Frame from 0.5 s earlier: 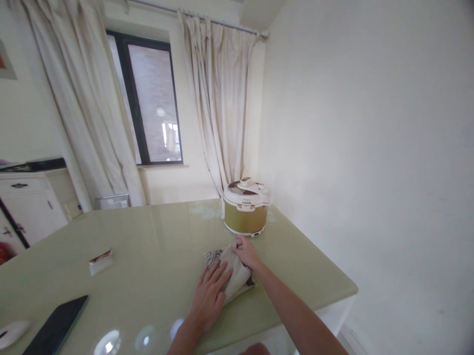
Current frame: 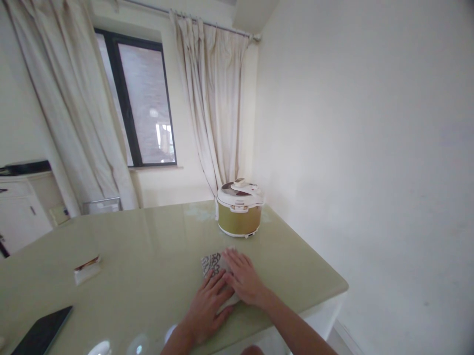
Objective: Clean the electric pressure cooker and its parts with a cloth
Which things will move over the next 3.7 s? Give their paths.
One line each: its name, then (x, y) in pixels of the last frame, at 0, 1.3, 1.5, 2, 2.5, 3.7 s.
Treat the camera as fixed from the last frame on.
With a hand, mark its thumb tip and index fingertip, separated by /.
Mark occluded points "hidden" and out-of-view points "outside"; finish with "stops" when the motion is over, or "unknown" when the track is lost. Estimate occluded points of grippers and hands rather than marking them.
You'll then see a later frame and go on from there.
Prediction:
patterned beige cloth: (222, 270) (268, 254) (269, 254) (269, 251) (271, 254) (268, 249)
green and white electric pressure cooker: (239, 209) (241, 209) (240, 208) (239, 209) (240, 209) (210, 256)
left hand: (230, 308)/(240, 286) (224, 210)/(218, 199) (224, 210)/(220, 200) (228, 216)/(215, 206) (226, 230)/(214, 220) (166, 283)/(163, 281)
right hand: (225, 276)/(223, 258) (266, 253)/(268, 242) (266, 252)/(268, 242) (268, 251)/(268, 242) (281, 243)/(280, 233) (250, 215)/(242, 213)

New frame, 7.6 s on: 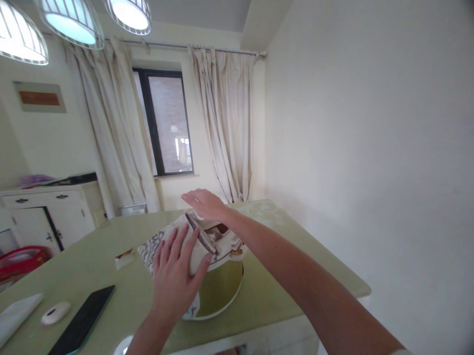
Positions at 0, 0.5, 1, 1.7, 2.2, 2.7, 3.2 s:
patterned beige cloth: (178, 248) (161, 250) (178, 306) (198, 254) (163, 264) (205, 251) (214, 246)
left hand: (202, 253)/(195, 231) (167, 235)/(177, 237) (185, 326)/(172, 303) (222, 270)/(229, 248) (161, 253)/(155, 238) (228, 259)/(235, 241) (245, 251)/(244, 232)
right hand: (181, 200)/(179, 204) (194, 207)/(193, 212) (194, 207)/(192, 211) (204, 198)/(196, 209) (204, 200)/(197, 208) (204, 199)/(197, 207) (189, 207)/(200, 209)

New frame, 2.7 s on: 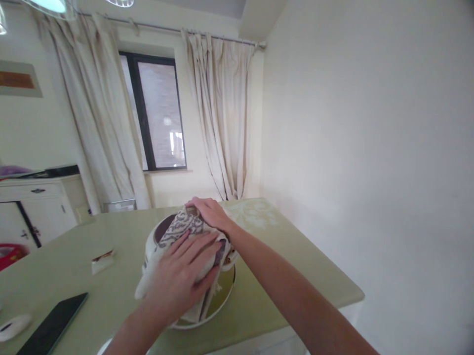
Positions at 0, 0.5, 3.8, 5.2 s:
patterned beige cloth: (187, 258) (198, 251) (151, 239) (188, 254)
left hand: (213, 266)/(222, 247) (233, 257)/(234, 236) (156, 221)/(165, 219) (208, 226)/(199, 229)
right hand: (190, 197)/(184, 206) (173, 206)/(186, 208) (186, 198)/(185, 207) (189, 196)/(188, 202)

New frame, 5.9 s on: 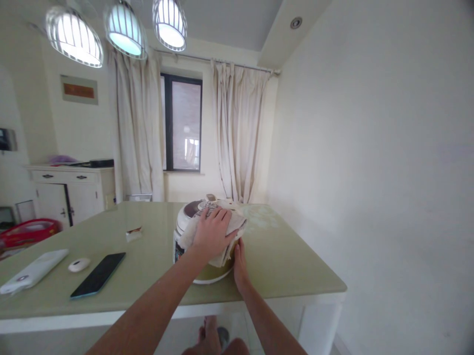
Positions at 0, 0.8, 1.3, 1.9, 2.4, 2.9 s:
patterned beige cloth: (215, 235) (210, 231) (232, 226) (219, 234) (172, 237) (178, 261)
left hand: (237, 228)/(233, 214) (229, 222)/(226, 212) (253, 213)/(244, 217) (232, 234)/(230, 212) (174, 225)/(176, 217) (179, 259)/(173, 241)
right hand: (236, 244)/(237, 233) (237, 248)/(238, 238) (235, 252)/(234, 243) (237, 250)/(238, 240) stops

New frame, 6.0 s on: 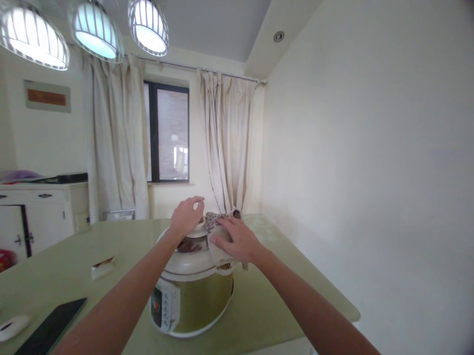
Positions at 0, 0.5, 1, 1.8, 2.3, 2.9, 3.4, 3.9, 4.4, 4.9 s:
patterned beige cloth: (224, 237) (220, 219) (228, 217) (220, 220) (233, 227) (217, 236) (218, 228) (232, 242) (217, 236) (202, 248)
left hand: (203, 204)/(207, 204) (202, 212)/(202, 208) (201, 212)/(205, 214) (203, 213)/(204, 213) (202, 212)/(206, 215) (204, 213)/(207, 215) (204, 213)/(207, 218) (203, 212)/(206, 218) (205, 213)/(207, 216) (199, 214)/(206, 215)
right hand: (211, 239)/(214, 220) (208, 217)/(205, 217) (217, 207)/(213, 213) (205, 211)/(203, 215) (230, 210)/(221, 217) (213, 266)/(198, 245) (222, 246)/(217, 223) (241, 263)/(230, 241) (219, 264)/(210, 237) (186, 279)/(179, 245)

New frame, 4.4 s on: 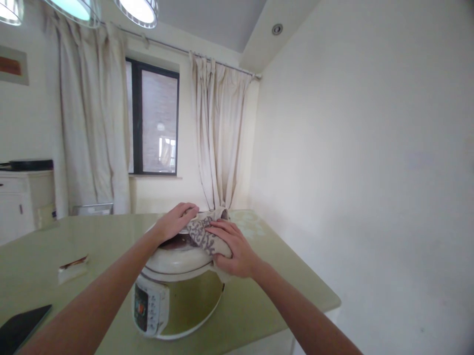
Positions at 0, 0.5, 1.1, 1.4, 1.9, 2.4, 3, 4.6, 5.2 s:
patterned beige cloth: (211, 232) (195, 245) (212, 238) (210, 232) (216, 237) (198, 267) (223, 240) (224, 236) (188, 309)
left hand: (197, 208)/(198, 211) (190, 209)/(198, 211) (187, 208)/(192, 210) (192, 209)/(192, 207) (194, 219)/(190, 209) (195, 217)/(183, 209) (197, 219)/(187, 212) stops
right hand: (213, 262)/(203, 233) (177, 279)/(169, 243) (207, 264)/(202, 235) (207, 255)/(204, 228) (195, 254)/(196, 229) (178, 328)/(172, 291) (226, 233)/(222, 221) (223, 220)/(216, 216) (159, 348)/(175, 304)

